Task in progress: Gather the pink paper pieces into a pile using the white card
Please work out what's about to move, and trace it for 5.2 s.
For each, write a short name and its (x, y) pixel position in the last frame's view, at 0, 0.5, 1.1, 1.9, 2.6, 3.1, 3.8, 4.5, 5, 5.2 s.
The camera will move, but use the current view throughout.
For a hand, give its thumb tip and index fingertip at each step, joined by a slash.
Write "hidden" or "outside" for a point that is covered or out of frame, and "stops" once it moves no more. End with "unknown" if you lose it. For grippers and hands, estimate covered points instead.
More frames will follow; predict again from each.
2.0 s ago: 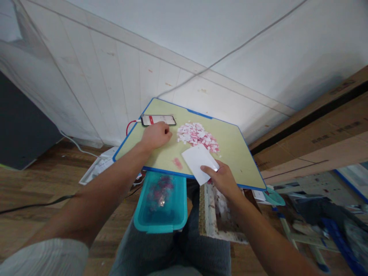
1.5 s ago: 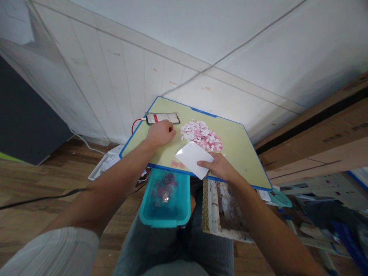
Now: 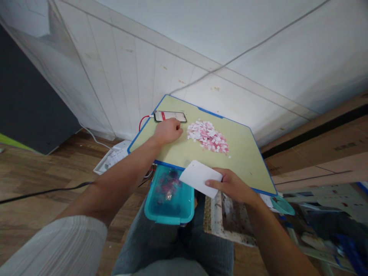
white card: (201, 179) (205, 176) (208, 172) (218, 143) (211, 140) (220, 139) (210, 143) (217, 144) (218, 140) (215, 140)
left hand: (180, 129)/(179, 131) (180, 131)/(179, 132) (177, 143)/(181, 135) (179, 142)/(181, 134) (179, 142)/(181, 134) (179, 142)/(181, 134) (180, 142)/(182, 134) (179, 142)/(183, 133) (179, 141)/(186, 129) (179, 142)/(186, 130)
right hand: (209, 181)/(206, 179) (212, 182)/(207, 177) (216, 176)/(213, 172) (222, 147)/(218, 144) (215, 143)/(213, 139) (223, 145)/(221, 139) (215, 148)/(213, 147) (223, 146)/(220, 150) (222, 141)/(225, 150) (218, 142)/(220, 151)

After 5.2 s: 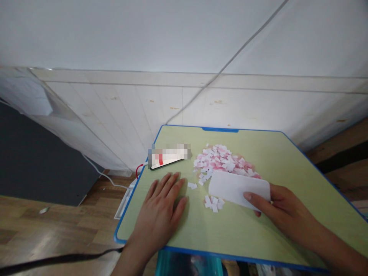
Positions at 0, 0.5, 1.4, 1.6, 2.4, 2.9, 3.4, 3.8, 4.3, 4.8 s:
white card: (239, 190) (247, 198) (283, 220) (312, 230) (262, 214) (255, 215) (287, 224) (296, 227) (301, 229) (314, 230)
small bunch of white paper pieces: (214, 203) (217, 205) (248, 224) (260, 228) (267, 243) (267, 243) (262, 234) (264, 235) (267, 232) (273, 233)
left hand: (184, 201)/(190, 180) (185, 202)/(188, 183) (186, 202)/(187, 184) (187, 197)/(188, 186) (196, 161)/(197, 159) stops
right hand: (246, 197)/(255, 210) (257, 206)/(262, 215) (305, 237)/(293, 230) (329, 241)/(316, 234) (277, 226)/(270, 223) (266, 223)/(262, 220) (300, 236)/(289, 223) (309, 238)/(300, 228) (320, 244)/(308, 232) (329, 238)/(318, 227)

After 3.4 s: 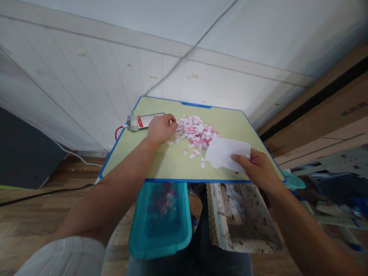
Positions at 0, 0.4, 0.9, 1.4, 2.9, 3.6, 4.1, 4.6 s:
white card: (228, 154) (232, 154) (234, 157) (242, 159) (250, 163) (265, 177) (268, 177) (275, 181)
small bunch of white paper pieces: (214, 165) (215, 165) (217, 164) (222, 167) (230, 170) (237, 180) (243, 182) hidden
right hand: (232, 156)/(230, 155) (236, 156)/(234, 157) (241, 159)/(239, 159) (248, 160)/(245, 158) (255, 165)/(256, 167) (272, 181)/(269, 179) (276, 181)/(273, 179) (283, 186)/(278, 181)

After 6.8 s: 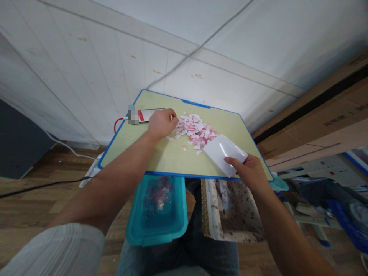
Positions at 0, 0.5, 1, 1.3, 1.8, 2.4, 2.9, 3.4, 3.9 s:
white card: (225, 155) (227, 154) (227, 150) (227, 151) (229, 153) (208, 149) (199, 139) (203, 149) (232, 160)
left hand: (175, 118)/(175, 119) (178, 123)/(178, 123) (177, 135)/(176, 135) (162, 150)/(165, 145) (162, 149)/(163, 139) (164, 149)/(162, 134) stops
right hand: (226, 158)/(227, 160) (230, 158)/(228, 156) (229, 154)/(227, 150) (233, 156)/(229, 151) (235, 160)/(232, 153) (212, 157)/(211, 151) (203, 149)/(203, 143) (208, 155)/(207, 149) (238, 167)/(235, 164)

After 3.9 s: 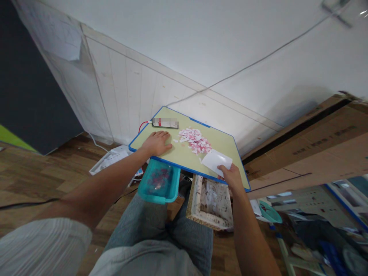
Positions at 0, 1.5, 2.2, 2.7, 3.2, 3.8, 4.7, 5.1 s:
white card: (217, 163) (231, 172) (234, 177) (227, 150) (220, 150) (225, 155) (207, 145) (212, 150)
right hand: (220, 167)/(220, 166) (235, 176)/(234, 174) (239, 180)/(238, 178) (226, 154)/(228, 152) (219, 152)/(220, 151) (227, 159)/(227, 157) (209, 148)/(211, 145) (213, 154)/(217, 149)

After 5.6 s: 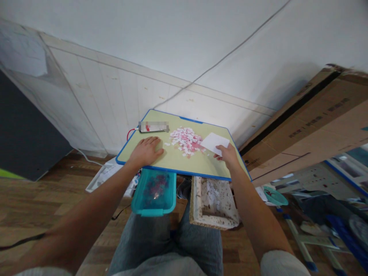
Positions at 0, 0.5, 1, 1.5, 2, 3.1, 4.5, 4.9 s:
white card: (214, 144) (219, 136) (201, 133) (196, 131) (190, 134) (204, 144) (217, 160) (232, 168)
left hand: (162, 150)/(161, 140) (162, 149)/(162, 140) (163, 149)/(162, 140) (163, 149)/(162, 139) (163, 149)/(161, 140) (161, 147)/(160, 142) (145, 159)/(147, 152) (149, 148)/(148, 143)
right hand: (217, 147)/(218, 143) (222, 139)/(224, 139) (205, 138)/(208, 137) (199, 135)/(201, 132) (196, 138)/(198, 135) (208, 149)/(209, 150) (220, 163)/(219, 159) (235, 170)/(233, 166)

